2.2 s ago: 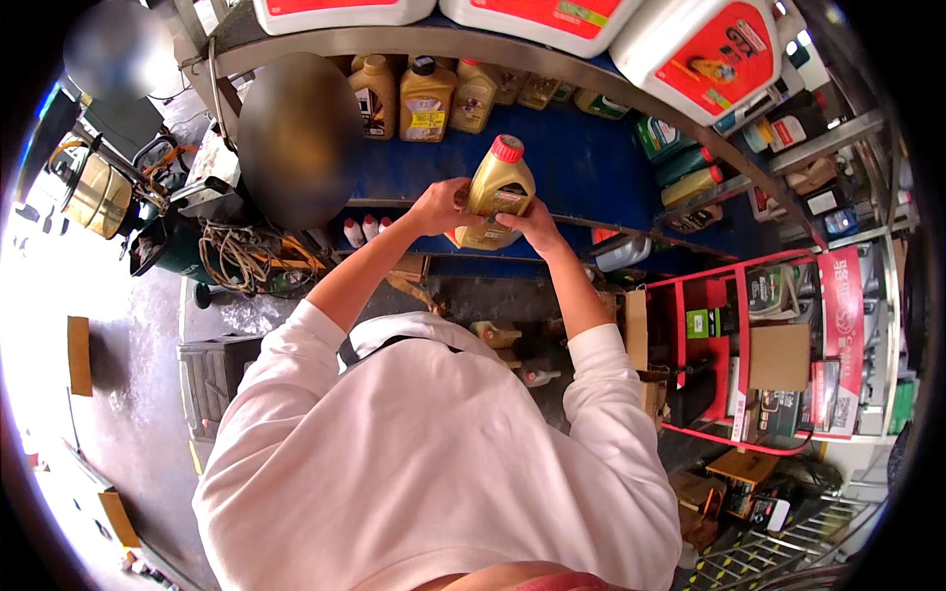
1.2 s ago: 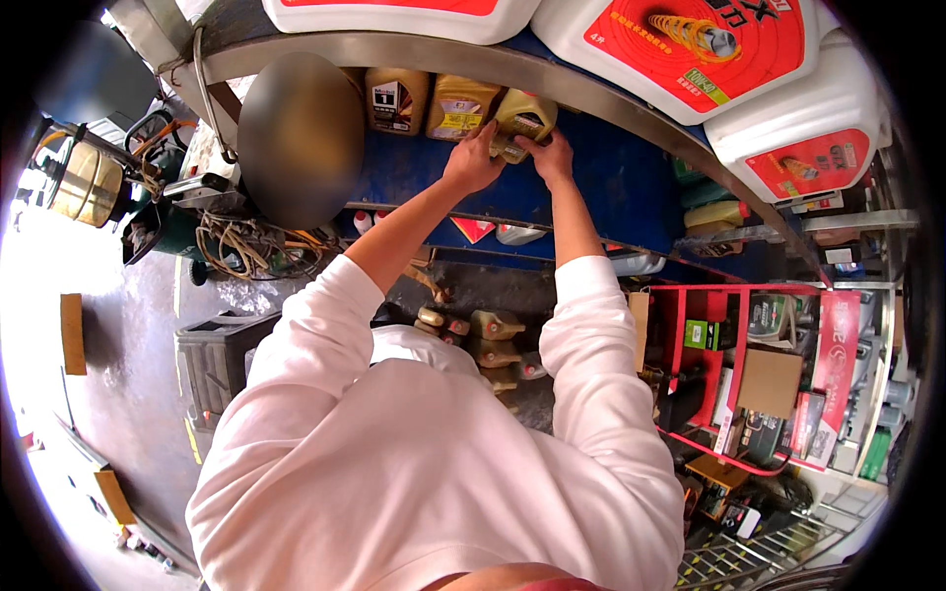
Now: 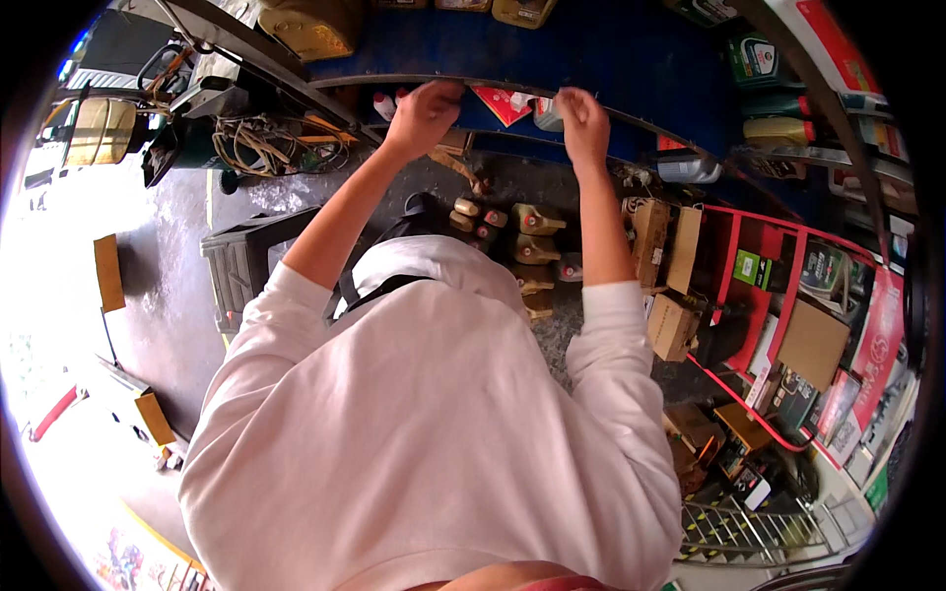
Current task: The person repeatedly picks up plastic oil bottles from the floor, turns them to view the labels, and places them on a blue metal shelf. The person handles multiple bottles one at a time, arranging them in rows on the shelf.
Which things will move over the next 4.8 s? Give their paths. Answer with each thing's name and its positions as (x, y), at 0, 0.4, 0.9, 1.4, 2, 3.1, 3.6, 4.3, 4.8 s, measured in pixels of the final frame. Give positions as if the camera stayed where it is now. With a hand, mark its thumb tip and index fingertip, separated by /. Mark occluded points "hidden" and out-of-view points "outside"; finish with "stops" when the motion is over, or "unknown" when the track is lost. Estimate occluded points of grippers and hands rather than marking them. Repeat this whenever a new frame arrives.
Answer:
gold Mobil 1 oil bottle with gold cap: (461, 222) (461, 222) (461, 222) (461, 222) (461, 222) (461, 222) (451, 231) (431, 254) (395, 295)
left hand: (454, 106)/(458, 87) (408, 199)/(410, 189) (420, 249)/(426, 244) (447, 284)/(452, 281) (414, 270)/(413, 264) (453, 229)/(460, 216) (445, 242)/(450, 225) (427, 266)/(430, 241) (397, 306)/(391, 267)
right hand: (556, 95)/(562, 91) (539, 210)/(537, 208) (505, 260)/(505, 259) (499, 289)/(499, 287) (459, 289)/(469, 276) (468, 229)/(469, 225) (457, 238)/(457, 236) (443, 259)/(443, 254) (414, 300)/(407, 283)

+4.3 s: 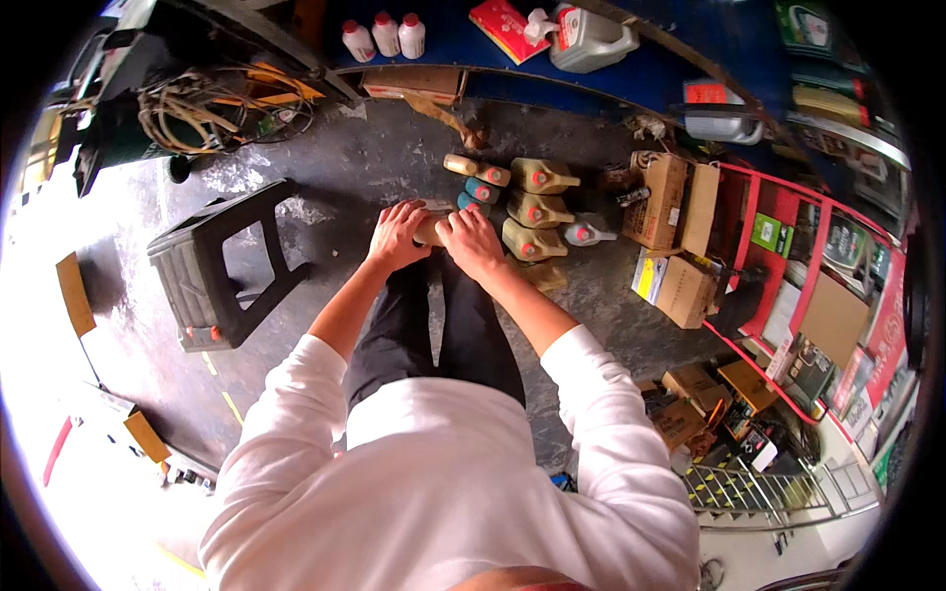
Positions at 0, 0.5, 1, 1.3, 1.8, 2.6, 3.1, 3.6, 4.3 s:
gold Mobil 1 oil bottle with gold cap: (432, 229) (400, 294) (413, 309) (432, 309) (377, 325) (372, 323) (348, 330) (337, 312) (403, 300)
left hand: (425, 245)/(428, 212) (398, 311)/(384, 259) (411, 323)/(376, 284) (416, 319)/(385, 288) (361, 370)/(356, 331) (332, 370)/(339, 309) (350, 368)/(344, 322) (328, 363)/(324, 317) (379, 337)/(389, 288)
right hand: (448, 234)/(448, 228) (429, 311)/(416, 287) (444, 345)/(408, 298) (447, 326)/(401, 276) (430, 330)/(402, 307) (420, 355)/(391, 321) (393, 371)/(366, 337) (375, 344)/(356, 313) (426, 350)/(413, 309)

